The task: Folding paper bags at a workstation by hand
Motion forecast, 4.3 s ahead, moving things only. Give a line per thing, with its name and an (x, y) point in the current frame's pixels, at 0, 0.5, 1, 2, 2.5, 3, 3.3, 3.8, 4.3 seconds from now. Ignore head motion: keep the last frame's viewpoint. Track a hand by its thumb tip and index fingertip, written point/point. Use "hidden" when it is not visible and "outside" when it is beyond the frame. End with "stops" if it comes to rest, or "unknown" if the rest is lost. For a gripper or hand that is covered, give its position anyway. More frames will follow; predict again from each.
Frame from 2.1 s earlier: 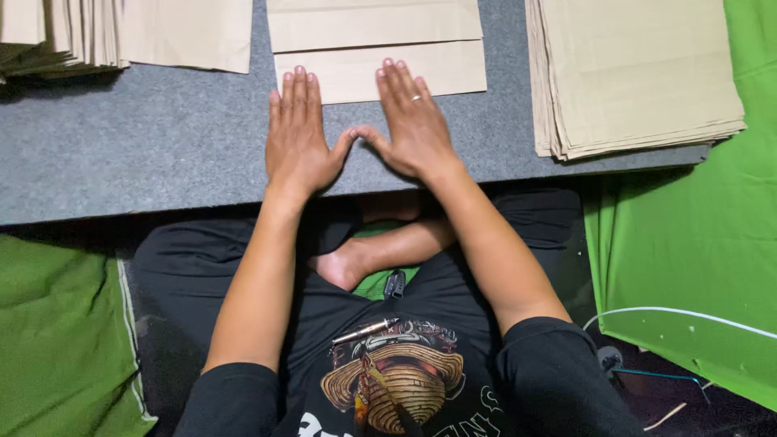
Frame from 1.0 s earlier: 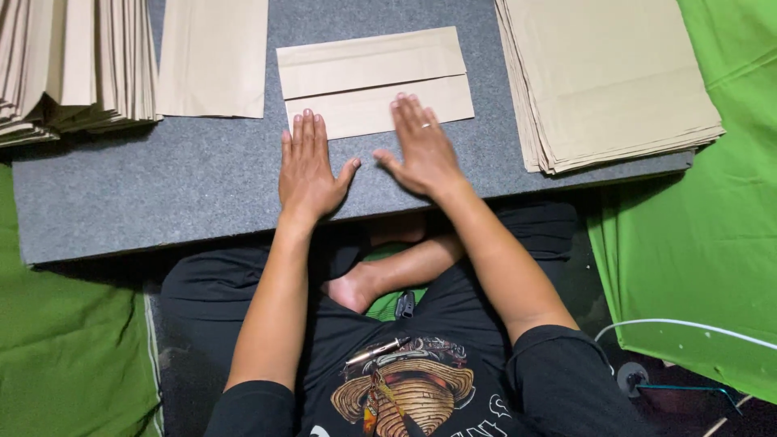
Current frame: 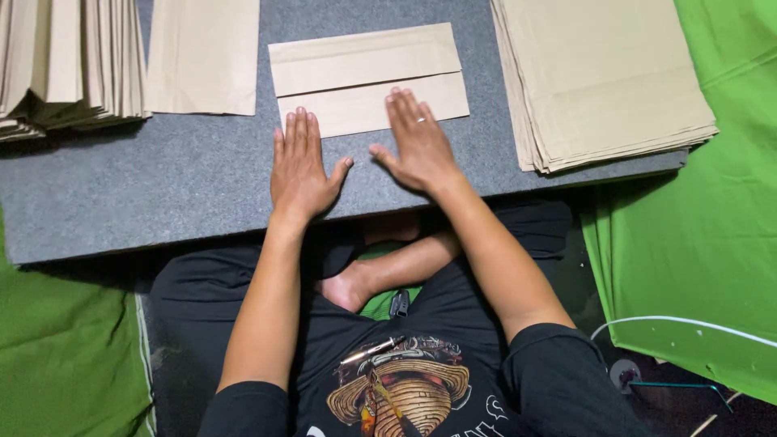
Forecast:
left hand: (353, 162)/(312, 115) (398, 157)/(364, 105) (409, 143)/(375, 97) (425, 143)/(396, 95) (345, 135)/(302, 97) (437, 149)/(425, 99) (401, 144)/(366, 101) (353, 136)/(298, 100) (430, 151)/(397, 103)
right hand: (367, 151)/(388, 101) (426, 129)/(442, 86) stops

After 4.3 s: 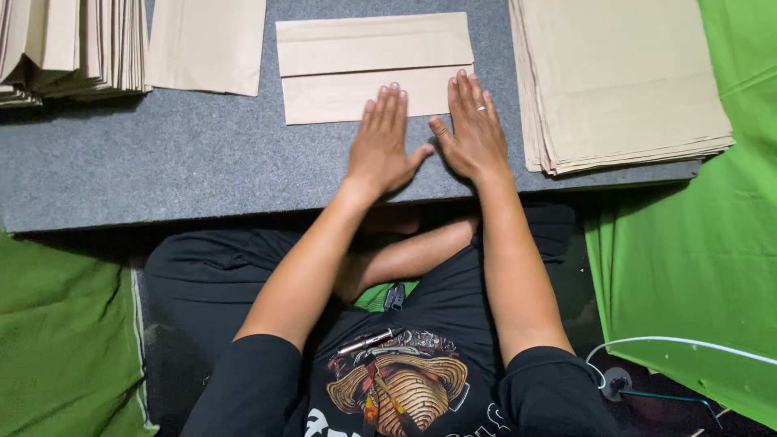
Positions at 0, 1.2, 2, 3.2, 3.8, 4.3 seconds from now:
left hand: (433, 145)/(403, 93) (395, 150)/(357, 102) (439, 148)/(417, 94) (427, 137)/(394, 87) (354, 119)/(300, 77) (418, 137)/(385, 87)

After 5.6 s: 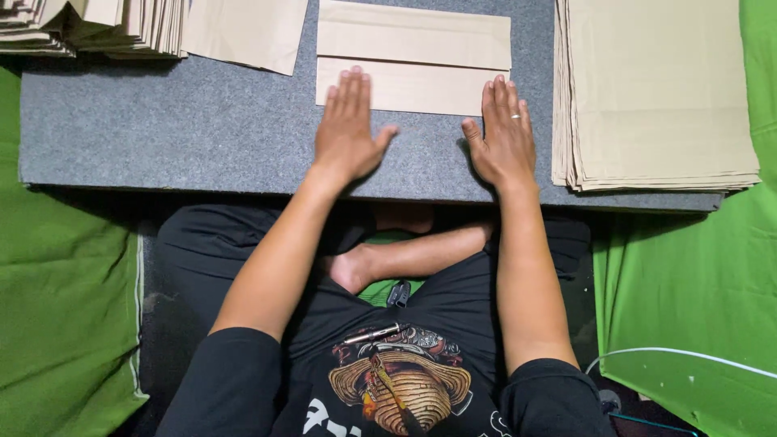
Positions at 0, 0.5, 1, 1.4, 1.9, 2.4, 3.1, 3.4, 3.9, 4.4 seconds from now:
left hand: (398, 123)/(366, 75) (470, 154)/(453, 91) (411, 135)/(377, 80) (380, 131)/(340, 79) stops
right hand: (464, 119)/(489, 83) (460, 121)/(487, 85) (467, 118)/(489, 82) (412, 127)/(446, 82) (378, 129)/(401, 84) (457, 111)/(498, 81) (413, 124)/(442, 82) (456, 109)/(498, 80) (361, 133)/(388, 84) (463, 113)/(500, 81)

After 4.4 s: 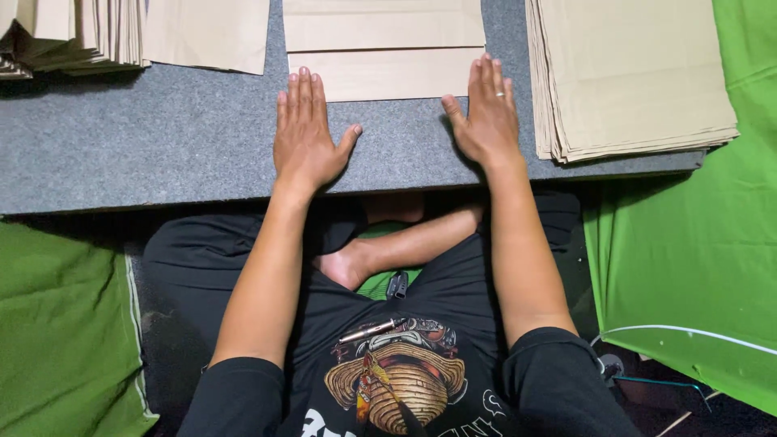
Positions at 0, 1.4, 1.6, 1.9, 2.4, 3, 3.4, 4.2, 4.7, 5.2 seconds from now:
right hand: (443, 94)/(478, 58) (313, 139)/(331, 82) (342, 119)/(362, 69) (418, 100)/(448, 58) (329, 139)/(346, 80) (411, 109)/(440, 64) (386, 126)/(418, 69) (434, 111)/(462, 68) (348, 124)/(367, 69) (420, 102)/(449, 55)

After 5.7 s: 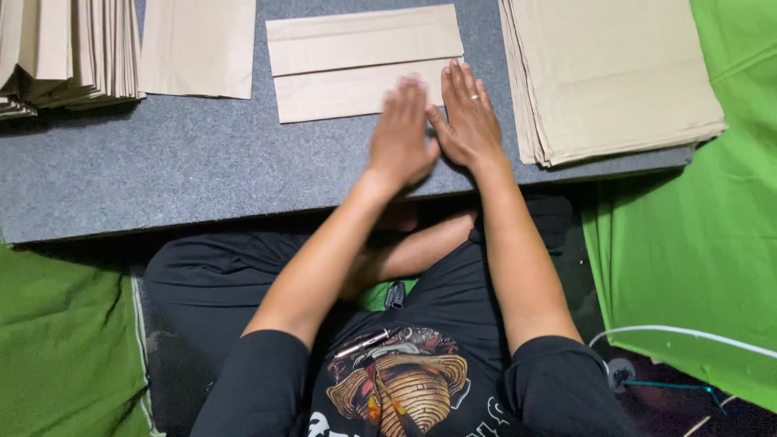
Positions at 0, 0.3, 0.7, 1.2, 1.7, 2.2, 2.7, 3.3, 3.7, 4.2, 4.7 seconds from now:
left hand: (437, 140)/(424, 85) (439, 132)/(423, 81) (358, 120)/(319, 78) (339, 123)/(301, 81) (339, 124)/(297, 81) (349, 126)/(308, 82) (436, 126)/(416, 75) (335, 126)/(290, 81) (325, 137)/(292, 85) (331, 126)/(289, 83) (371, 142)/(332, 87)
right hand: (426, 107)/(446, 66) (428, 105)/(445, 68) (427, 106)/(446, 67) (312, 149)/(331, 89) (352, 116)/(376, 70) (413, 106)/(445, 64) (418, 102)/(443, 63) (417, 103)/(445, 62) (288, 150)/(298, 97) (373, 112)/(396, 66) (412, 106)/(442, 64)

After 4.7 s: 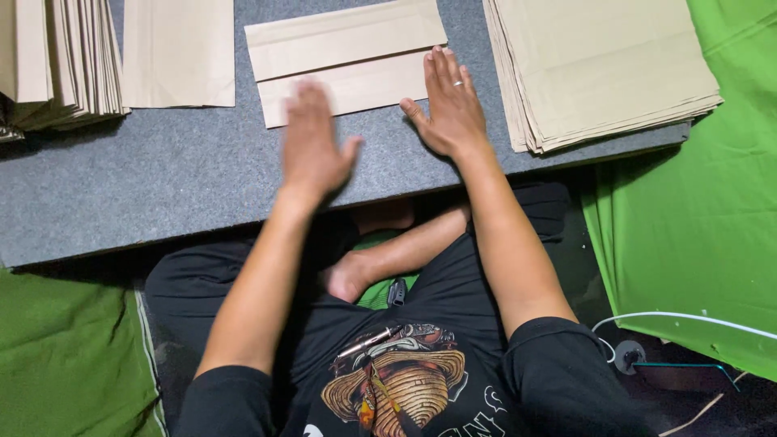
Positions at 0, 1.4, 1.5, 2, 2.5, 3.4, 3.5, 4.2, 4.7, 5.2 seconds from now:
left hand: (362, 139)/(319, 86) (306, 127)/(277, 84) (315, 126)/(276, 83) (319, 122)/(273, 83) (425, 112)/(415, 69) (312, 116)/(272, 79) (313, 116)/(273, 79) (312, 117)/(273, 80) (411, 126)/(390, 77) (363, 111)/(322, 69)
right hand: (401, 100)/(429, 54) (275, 139)/(287, 89) (289, 133)/(303, 82) (404, 93)/(431, 50) (408, 90)/(430, 50) (385, 105)/(408, 52) (333, 134)/(346, 79) (394, 91)/(418, 49) (407, 90)/(430, 48) (407, 89)/(429, 48)

